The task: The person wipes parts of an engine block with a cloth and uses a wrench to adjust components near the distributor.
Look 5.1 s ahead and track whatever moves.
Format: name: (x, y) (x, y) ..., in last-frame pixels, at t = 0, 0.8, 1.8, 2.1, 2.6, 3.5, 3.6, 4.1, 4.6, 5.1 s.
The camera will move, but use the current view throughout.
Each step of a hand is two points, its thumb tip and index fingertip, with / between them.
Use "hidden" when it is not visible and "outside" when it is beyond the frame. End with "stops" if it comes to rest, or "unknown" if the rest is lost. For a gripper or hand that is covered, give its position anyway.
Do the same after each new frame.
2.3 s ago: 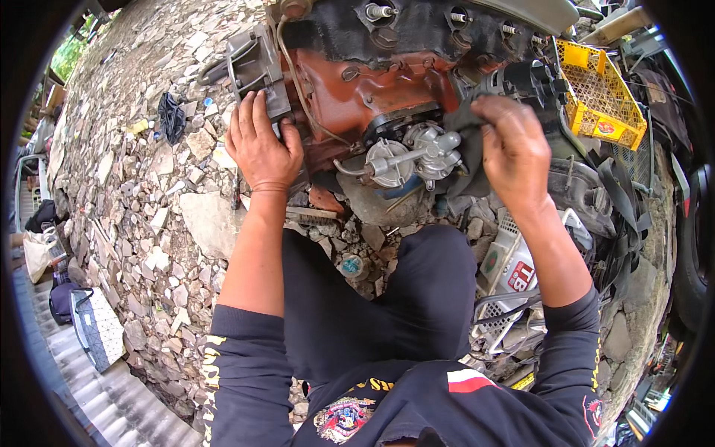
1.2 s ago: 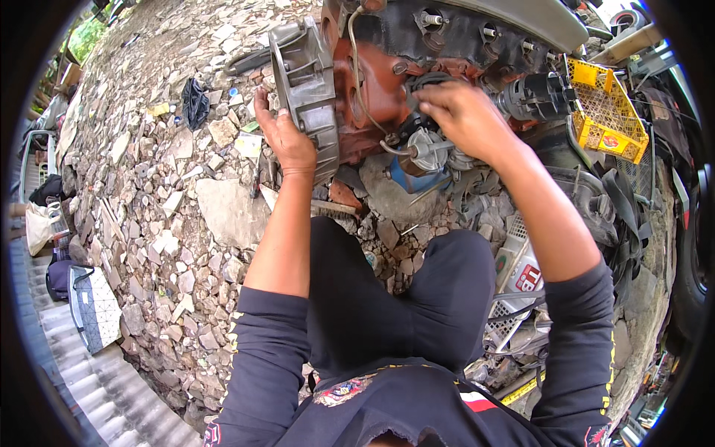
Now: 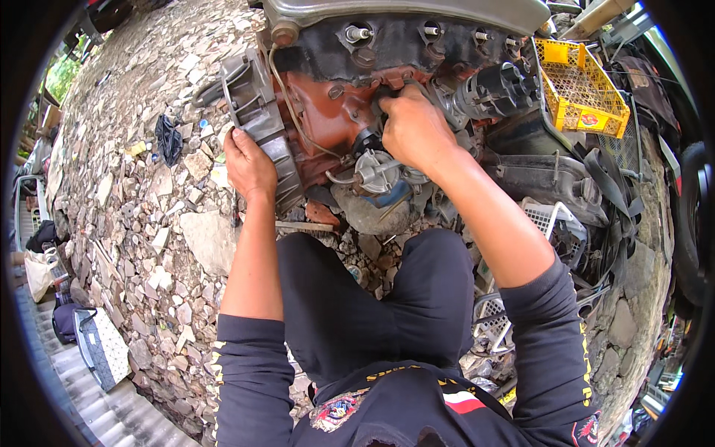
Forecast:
dark grey cloth rag: (416, 92) (404, 105) (419, 98) (421, 98) (427, 104) (410, 111) (409, 109) (399, 95) (404, 92) (398, 94)
right hand: (394, 128)/(392, 111) (427, 122)/(398, 105) (424, 127)/(419, 123) (428, 119)/(422, 94) (435, 123)/(438, 121) (422, 97)/(437, 97) (422, 105)/(437, 102) (412, 101)/(428, 79) (413, 94)/(430, 77) (411, 98)/(424, 73)

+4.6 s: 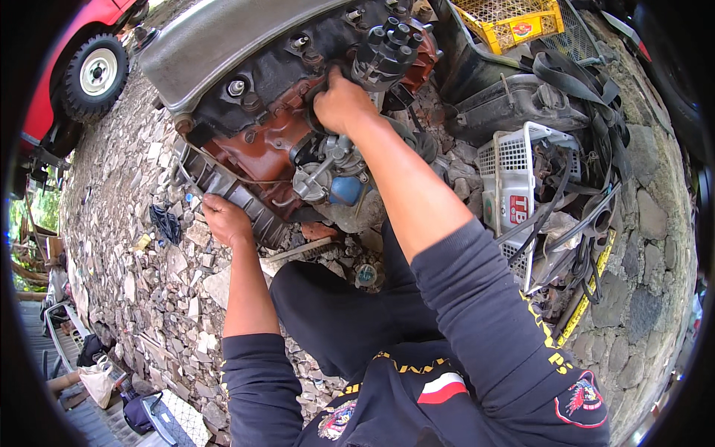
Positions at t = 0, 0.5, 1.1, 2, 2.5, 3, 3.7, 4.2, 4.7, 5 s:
dark grey cloth rag: (317, 101) (313, 105) (315, 106) (350, 96) (369, 119) (369, 121) (400, 124) (393, 151) (391, 139) (401, 131)
left hand: (206, 195)/(204, 199) (203, 193)/(203, 200) (203, 198)/(201, 204) (208, 196)/(213, 201) (211, 194)/(212, 198) (209, 195)/(210, 199) (209, 191)/(209, 197) (201, 195)/(198, 200) (188, 206)/(184, 216) (182, 213)/(179, 223)
right hand: (323, 99)/(335, 75) (323, 103)/(328, 75) (323, 100)/(342, 75) (352, 114)/(361, 83) (385, 125)/(364, 97) (385, 120)/(362, 97) (410, 122)/(403, 94) (392, 123)/(386, 95) (387, 105)/(368, 79) (382, 86)/(354, 83)

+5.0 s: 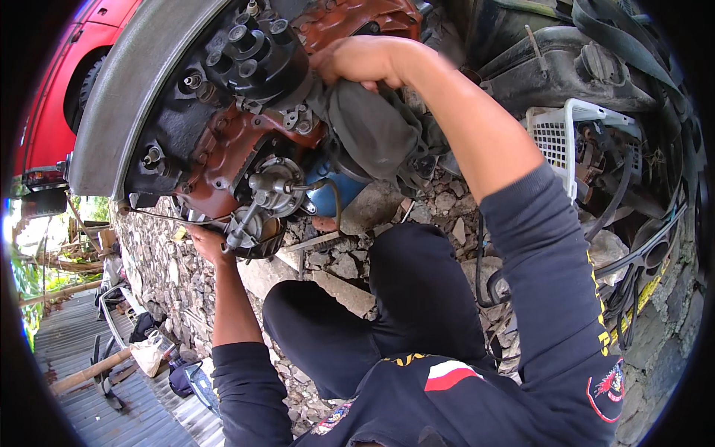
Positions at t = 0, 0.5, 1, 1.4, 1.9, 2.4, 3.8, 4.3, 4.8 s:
dark grey cloth rag: (371, 129) (373, 123) (404, 115) (350, 37) (314, 66) (315, 85) (337, 71) (340, 71) (372, 26)
left hand: (189, 224)/(192, 229) (191, 224)/(190, 226) (196, 244)/(202, 241) (210, 245)/(217, 240) (252, 202)/(217, 226) (255, 200)/(216, 231) (259, 201)/(219, 234) (255, 203)/(219, 220) (251, 210)/(222, 221)
right hand: (329, 77)/(301, 78) (336, 81)/(314, 77) (384, 69)/(374, 59) (385, 21)/(364, 18) (340, 63)/(295, 89) (359, 70)/(303, 88) (339, 68)/(346, 52) (337, 74)/(343, 62) (355, 41)/(376, 33)

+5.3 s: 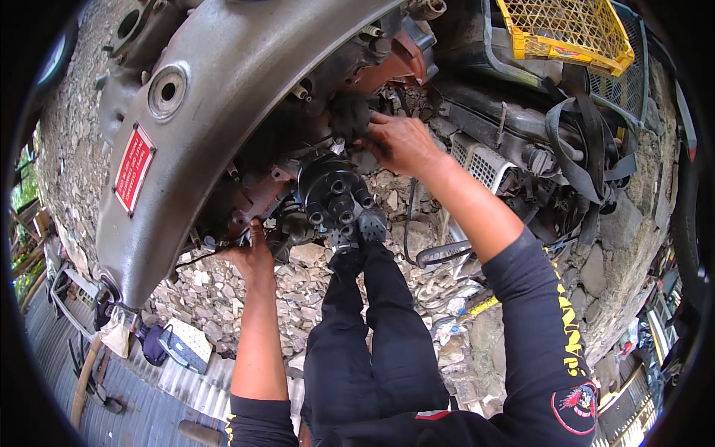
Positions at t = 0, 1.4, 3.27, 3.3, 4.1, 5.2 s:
dark grey cloth rag: (352, 117) (349, 107) (384, 109) (387, 105) (392, 109) (357, 129)
left hand: (253, 222)/(221, 230) (250, 220)/(224, 232) (253, 220)/(216, 245) (252, 219)/(215, 244) (246, 224)/(226, 231) (235, 227)/(233, 227)
right hand: (368, 142)/(369, 137) (365, 119)/(355, 98) (408, 109)/(401, 78) (411, 113)/(404, 82) (414, 127)/(414, 102) (370, 107)/(364, 82)

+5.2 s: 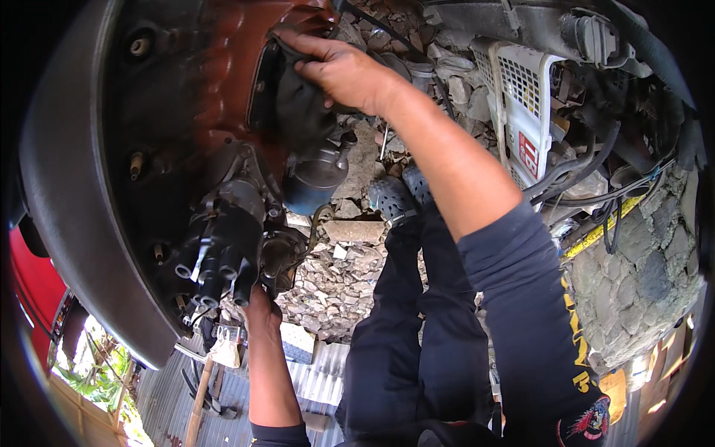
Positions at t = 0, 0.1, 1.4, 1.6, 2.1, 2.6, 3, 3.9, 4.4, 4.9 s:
dark grey cloth rag: (302, 106) (310, 101) (294, 103) (302, 83) (286, 106) (319, 72) (271, 83) (205, 63) (214, 95) (262, 145)
left hand: (241, 260)/(249, 254) (240, 260)/(249, 254) (241, 258)/(248, 252) (239, 257)/(248, 252) (242, 255)/(251, 250) (248, 260)/(252, 251) (261, 259)/(253, 252) (254, 248)/(245, 257) stops
right hand: (296, 73)/(279, 47) (308, 68)/(282, 41) (307, 121)/(297, 74) (294, 122)/(291, 80) (288, 125)/(292, 81) (305, 44)/(294, 39) (270, 62)/(268, 38) (202, 85)/(212, 73) (216, 114)/(218, 103) (247, 148)/(264, 136)

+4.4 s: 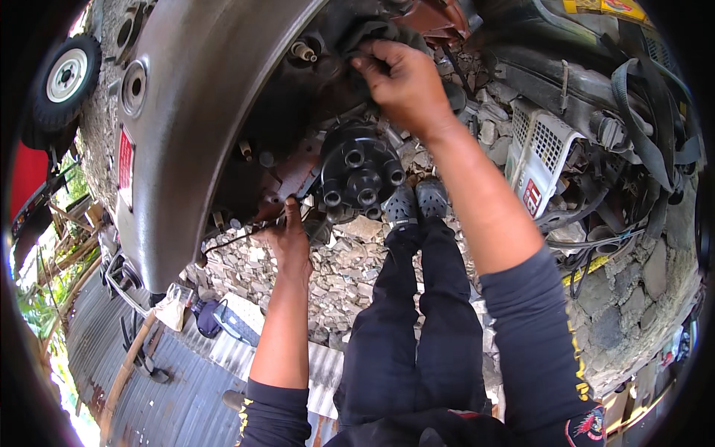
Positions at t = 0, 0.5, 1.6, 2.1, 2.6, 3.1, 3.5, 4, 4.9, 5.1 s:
dark grey cloth rag: (363, 50) (410, 107) (410, 107) (412, 153) (375, 111) (383, 109) (411, 98) (386, 123) (389, 118) (397, 118)
right hand: (359, 65)/(359, 58) (408, 103)/(404, 102) (406, 84)/(391, 84) (401, 140)/(369, 113) (409, 141)/(372, 121) (420, 134)/(369, 121) (429, 114)/(422, 106) (370, 134)/(381, 111) (388, 115)/(385, 105) (394, 104)/(389, 97)

